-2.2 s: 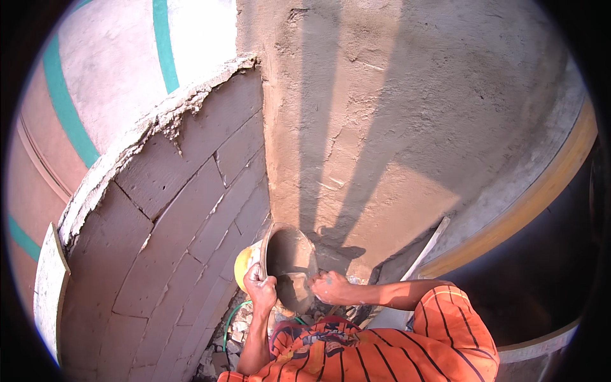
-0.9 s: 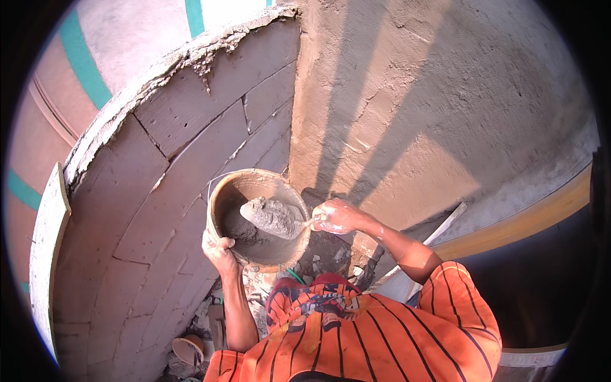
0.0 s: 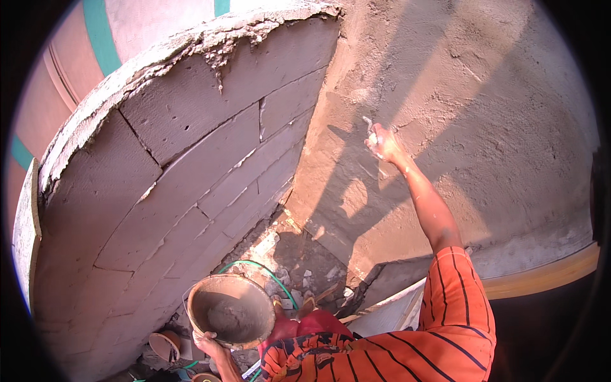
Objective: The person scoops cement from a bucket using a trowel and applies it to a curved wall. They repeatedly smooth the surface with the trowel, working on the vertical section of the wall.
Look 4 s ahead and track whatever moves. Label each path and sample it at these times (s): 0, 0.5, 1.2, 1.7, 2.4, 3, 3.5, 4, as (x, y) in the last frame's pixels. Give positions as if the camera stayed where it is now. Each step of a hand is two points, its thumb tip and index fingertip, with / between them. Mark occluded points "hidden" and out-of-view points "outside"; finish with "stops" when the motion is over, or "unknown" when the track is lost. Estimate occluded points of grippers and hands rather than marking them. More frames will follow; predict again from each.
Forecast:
pointed steel trowel with wooden handle: (358, 120) (387, 70) (382, 95) (362, 55) (286, 241) (298, 259) (314, 264) (294, 230)
cement-stained orange bucket, nearly empty: (230, 311) (233, 304) (237, 319) (242, 293) (292, 271) (300, 254) (311, 259) (287, 232)
left hand: (213, 336)/(201, 321) (219, 329)/(206, 314) (225, 342)/(213, 328) (227, 313)/(217, 300) (259, 281)/(260, 258) (272, 262)/(274, 253) (298, 267)/(290, 265) (243, 252)/(238, 220)
right hand: (372, 139)/(376, 134) (394, 77)/(403, 71) (392, 115)/(401, 110) (400, 95)/(400, 86) (309, 270)/(306, 259) (319, 278)/(317, 269) (320, 275)/(322, 269) (320, 259)/(323, 245)

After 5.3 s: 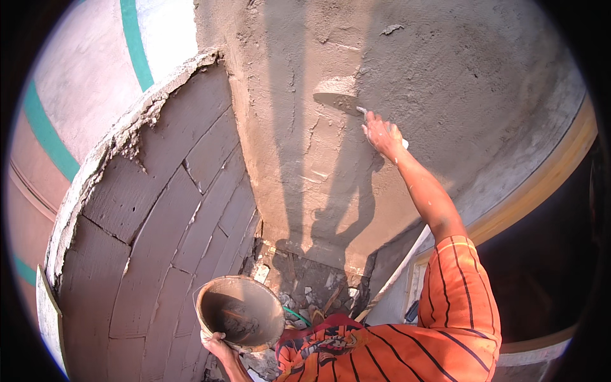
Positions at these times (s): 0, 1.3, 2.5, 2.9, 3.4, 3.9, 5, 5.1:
pointed steel trowel with wooden handle: (349, 105) (448, 27) (264, 265) (252, 272) (266, 274) (283, 257) (232, 177) (238, 150)
cement-stained orange bucket, nearly empty: (240, 313) (253, 305) (255, 276) (255, 290) (253, 278) (266, 274) (202, 295) (205, 298)
left hand: (224, 335)/(212, 320) (236, 323)/(226, 311) (228, 295)/(221, 276) (233, 305)/(225, 292) (232, 295)/(225, 292) (257, 289)/(249, 289) (188, 319)/(174, 300) (190, 322)/(176, 303)
right hand: (365, 126)/(374, 120) (441, 40)/(448, 44) (306, 279)/(293, 266) (289, 294)/(280, 285) (288, 296)/(283, 284) (304, 275)/(298, 269) (288, 161)/(284, 164) (292, 138)/(287, 145)

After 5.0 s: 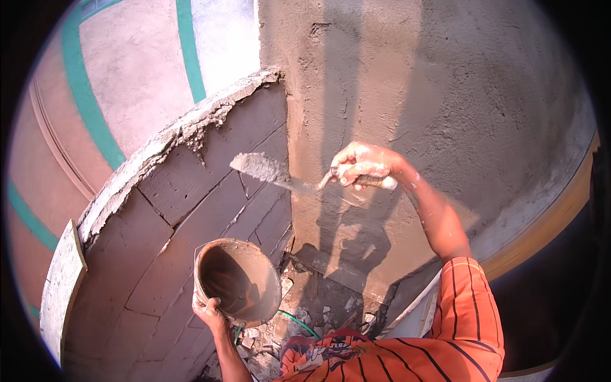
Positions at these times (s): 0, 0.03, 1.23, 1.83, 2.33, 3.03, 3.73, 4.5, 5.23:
pointed steel trowel with wooden handle: (296, 182) (304, 161) (391, 66) (426, 76) (406, 146) (392, 226) (322, 285) (359, 285) (309, 324)
cement-stained orange bucket, nearly empty: (238, 283) (240, 286) (275, 310) (262, 318) (270, 316) (279, 315) (268, 336) outside hidden
left hand: (218, 301)/(209, 281) (219, 305)/(210, 285) (253, 320)/(245, 305) (243, 328)/(234, 314) (251, 324)/(246, 312) (264, 320)/(261, 303) (253, 357)/(244, 352) outside unknown
right hand: (345, 176)/(341, 180) (351, 159)/(346, 163) (398, 79)/(409, 76) (434, 90)/(442, 87) (427, 167)/(431, 158) (410, 245)/(411, 237) (346, 292)/(344, 291) (368, 285)/(370, 288) (325, 325)/(328, 325)

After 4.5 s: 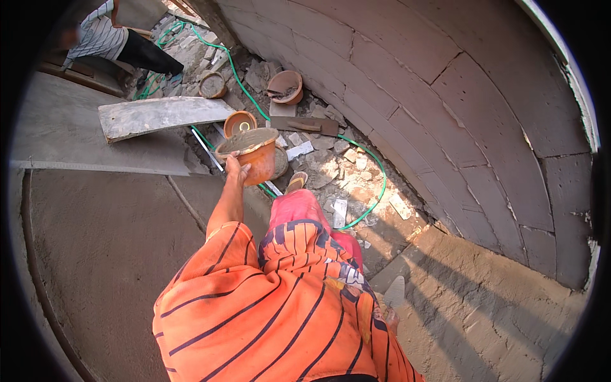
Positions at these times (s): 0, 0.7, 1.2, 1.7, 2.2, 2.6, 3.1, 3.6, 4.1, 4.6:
pointed steel trowel with wooden handle: (394, 298) (383, 249) (351, 301) (344, 293) (372, 240) (392, 276) (405, 329) outside outside hidden
cement-stained orange bucket, nearly empty: (249, 155) (194, 40) (252, 63) stops
orange bucket full of wet cement: (274, 162) (274, 162) (270, 162) (286, 165) (365, 216) (410, 283) (402, 261) (382, 229) (377, 230) (381, 237)
left hand: (234, 151)/(236, 149) (198, 56)/(192, 62) (262, 165)/(262, 165) (283, 172)/(282, 173) (351, 220)/(348, 222) (401, 273)/(398, 276) (402, 257)/(400, 258) (386, 216)/(383, 219) (376, 217)/(373, 217) (380, 223)/(377, 224)
right hand: (391, 307)/(386, 307) (381, 269)/(379, 271) (347, 312)/(343, 318) (332, 304)/(328, 306) (367, 246)/(365, 247) (382, 284)/(383, 283) (393, 344)/(393, 340) outside outside unknown

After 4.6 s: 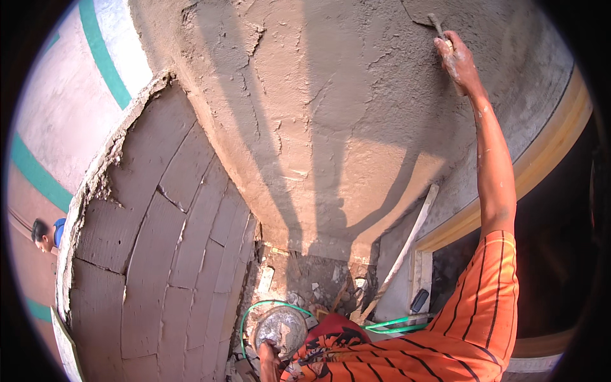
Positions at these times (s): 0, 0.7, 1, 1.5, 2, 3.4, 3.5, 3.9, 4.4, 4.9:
pointed steel trowel with wooden handle: (428, 17) (369, 31) (360, 85) (316, 188) (282, 310) (199, 186) (201, 125) (215, 1) (211, 68) outside
orange bucket full of wet cement: (280, 332) (282, 337) (283, 334) (267, 354) (243, 351) (254, 360) (256, 359) (252, 360) (255, 359) (258, 358)
left hand: (270, 341)/(272, 343) (272, 342)/(274, 344) (271, 341)/(275, 342) (276, 330)/(282, 330) (272, 335)/(275, 334) (269, 361)/(274, 359) (271, 360)/(274, 359) (270, 360)/(274, 360) (276, 362)/(279, 364) (276, 361)/(281, 362)
right hand: (435, 40)/(438, 40) (386, 48)/(392, 43) (385, 108)/(391, 100) (360, 199)/(363, 188) (297, 311)/(299, 305) (229, 170)/(233, 170) (229, 114)/(235, 118) outside (230, 73)/(235, 65) outside

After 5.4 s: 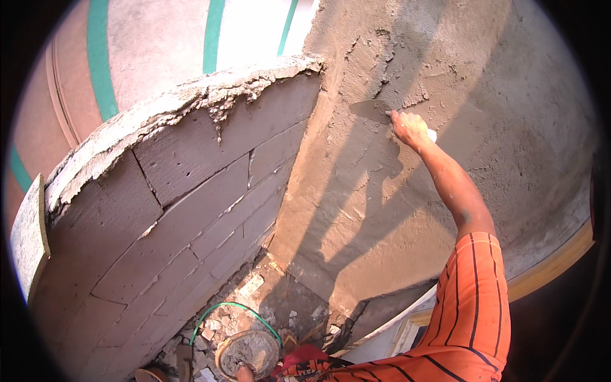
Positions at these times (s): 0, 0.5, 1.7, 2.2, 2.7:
pointed steel trowel with wooden handle: (378, 113) (400, 30) (300, 266) (324, 294) (283, 314)
orange bucket full of wet cement: (248, 355) (243, 358) (258, 337) (284, 315) (281, 303)
left hand: (246, 367)/(250, 369) (248, 368)/(249, 369) (254, 343)/(259, 344) (272, 321)/(275, 322) (268, 311)/(268, 310)
right hand: (394, 123)/(398, 117) (411, 44)/(416, 44) (302, 313)/(304, 311) (335, 315)/(339, 309) (296, 329)/(302, 321)

